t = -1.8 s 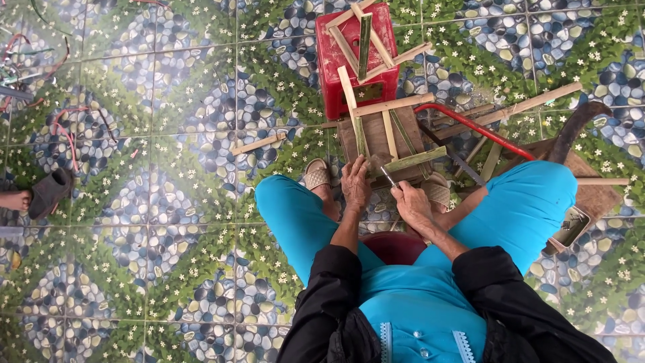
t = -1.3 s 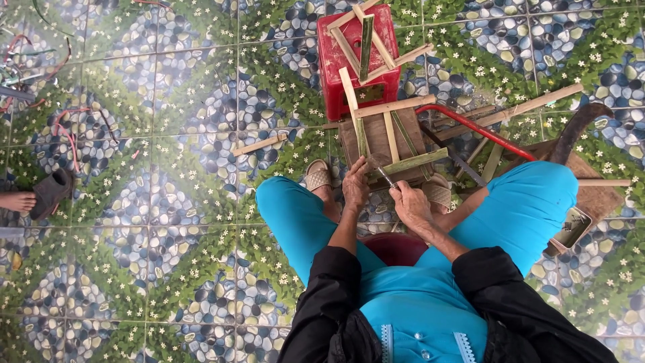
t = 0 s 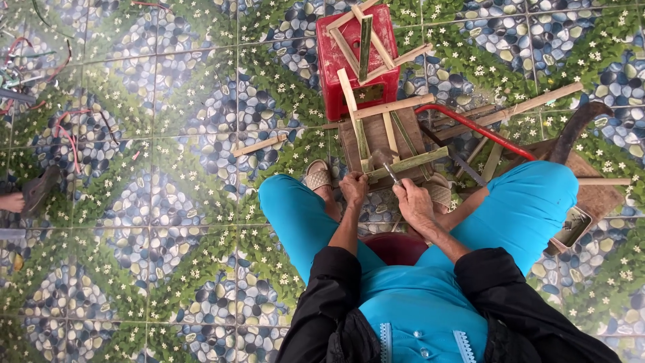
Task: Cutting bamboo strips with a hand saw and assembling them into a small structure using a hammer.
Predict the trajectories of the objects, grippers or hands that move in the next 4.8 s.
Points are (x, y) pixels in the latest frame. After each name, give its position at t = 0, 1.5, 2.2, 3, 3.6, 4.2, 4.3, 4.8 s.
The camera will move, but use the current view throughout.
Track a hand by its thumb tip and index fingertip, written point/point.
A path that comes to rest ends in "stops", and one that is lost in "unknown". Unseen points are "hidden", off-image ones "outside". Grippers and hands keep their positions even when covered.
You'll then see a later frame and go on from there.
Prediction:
claw hammer: (397, 183) (397, 188) (404, 190) (398, 187) (398, 190) (414, 188) (417, 186) (419, 185)
right hand: (395, 188)/(399, 187) (396, 193)/(400, 195) (400, 194)/(406, 193) (399, 195)/(404, 192) (397, 197)/(400, 191) (407, 188)/(408, 197) (410, 186)/(409, 193) (411, 184)/(411, 191)

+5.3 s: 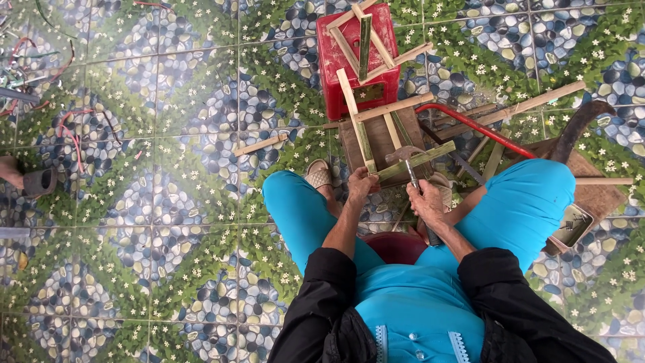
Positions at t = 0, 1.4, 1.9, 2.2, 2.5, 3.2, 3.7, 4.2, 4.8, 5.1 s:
claw hammer: (416, 185) (437, 176) (419, 186) (412, 187) (411, 188) (414, 183) (409, 191) (413, 189) (408, 194) (425, 182)
left hand: (377, 174)/(371, 168) (390, 160)/(375, 146) (385, 158)/(381, 141) (383, 158)/(377, 139) (384, 160)/(378, 145) (383, 159)/(378, 147) (384, 157)/(375, 144) (384, 157)/(379, 144) (386, 150)/(385, 141) (385, 147)/(380, 143)
right hand: (408, 187)/(408, 190) (431, 179)/(428, 180) (418, 191)/(421, 187) (412, 194)/(416, 187) (409, 194)/(413, 188) (413, 191)/(415, 186) (409, 197)/(411, 192) (411, 196)/(415, 188) (410, 201)/(411, 193) (422, 190)/(421, 183)

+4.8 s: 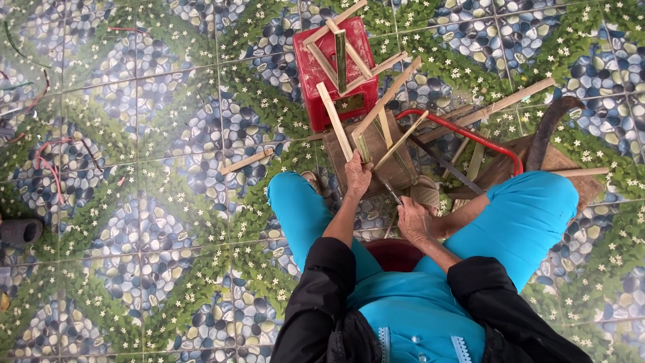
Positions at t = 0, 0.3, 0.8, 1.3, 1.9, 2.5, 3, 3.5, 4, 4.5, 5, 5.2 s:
claw hammer: (397, 200) (412, 187) (407, 186) (405, 191) (410, 201) (409, 211) (439, 191) (406, 190) (398, 196) (393, 198) (387, 199) (387, 199)
nailed bamboo frame: (386, 133) (380, 132) (371, 144) (373, 137) (353, 136) (366, 137) (383, 143) (383, 144) (381, 144) (374, 145) stops
left hand: (372, 157)/(370, 149) (370, 154)/(365, 152) (356, 161)/(354, 162) (368, 155)/(363, 153) (357, 153)/(355, 149) (362, 153)/(363, 147) (352, 150)/(360, 149) (358, 156)/(357, 154) (358, 165)/(354, 162) (344, 168)/(344, 163) (357, 187)/(353, 184) (360, 187)/(358, 187)
right hand: (399, 206)/(400, 198) (410, 194)/(408, 188) (406, 194)/(402, 191) (405, 199)/(408, 189) (412, 216)/(411, 206) (412, 224)/(408, 215) (437, 201)/(432, 197) (406, 200)/(405, 196) (399, 204)/(400, 201) (393, 205)/(394, 199) (388, 207)/(388, 202) (388, 206)/(389, 200)

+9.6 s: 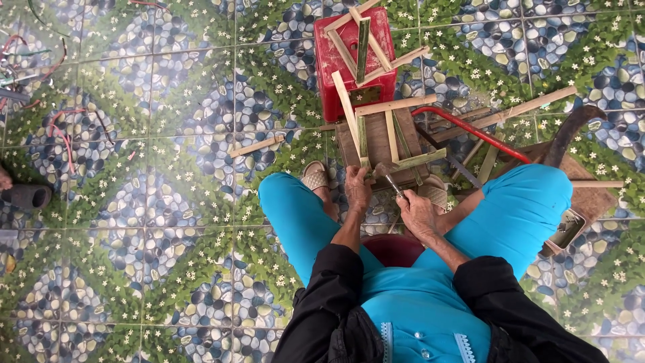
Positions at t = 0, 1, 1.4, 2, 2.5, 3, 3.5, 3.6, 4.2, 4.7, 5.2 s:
claw hammer: (399, 193) (398, 192) (398, 193) (399, 192) (415, 188) (417, 188) (423, 193) (424, 200) (412, 203) (400, 189) hidden
nailed bamboo frame: (391, 136) (391, 136) (390, 137) (391, 137) (391, 136) (391, 135) (388, 136) (388, 136) (382, 139) stops
long pale bamboo strip: (351, 119) (351, 118) (350, 120) (352, 121) (351, 120) (352, 120) (348, 119) (348, 119) (350, 124) (343, 127) (344, 139)
left hand: (368, 179)/(368, 172) (366, 178)/(367, 172) (364, 177)/(367, 172) (362, 176)/(366, 170) (367, 179)/(367, 177) (373, 175)/(370, 174) (366, 162)/(352, 152) (367, 161)/(354, 156) (367, 163)/(356, 163) (361, 163)/(352, 164) (370, 162)/(361, 166)
right hand: (400, 199)/(402, 199) (396, 198)/(399, 193) (396, 200)/(401, 197) (397, 197)/(403, 194) (410, 192)/(414, 191) (411, 195)/(413, 197) (413, 193)/(414, 199) (411, 197)/(413, 204) (398, 207)/(401, 212) (384, 181)/(390, 180) (402, 164)/(402, 154)

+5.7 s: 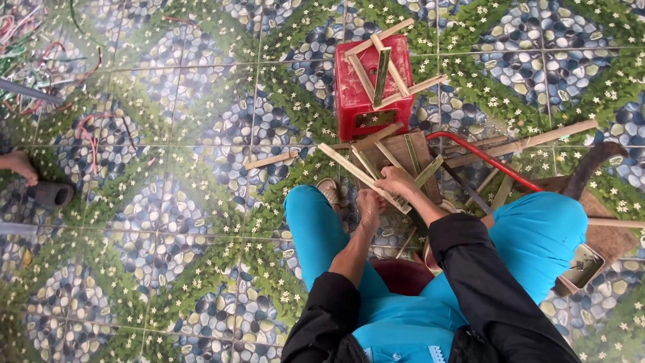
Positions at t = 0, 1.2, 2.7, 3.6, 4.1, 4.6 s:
nailed bamboo frame: (393, 164) (416, 164) (492, 158) (489, 159) (455, 182) (451, 217)
long pale bamboo strip: (363, 177) (371, 177) (407, 173) (466, 146) (441, 161) (458, 183)
left hand: (381, 191)/(381, 194) (375, 192)/(380, 198) (405, 195)/(408, 197) (504, 160)/(487, 159) (458, 197)/(447, 190) (445, 244)/(438, 233)
right hand: (375, 183)/(382, 180) (414, 171)/(415, 169) (495, 168)/(489, 164) (482, 169)/(477, 164) (509, 148)/(503, 143) (489, 128)/(493, 131)

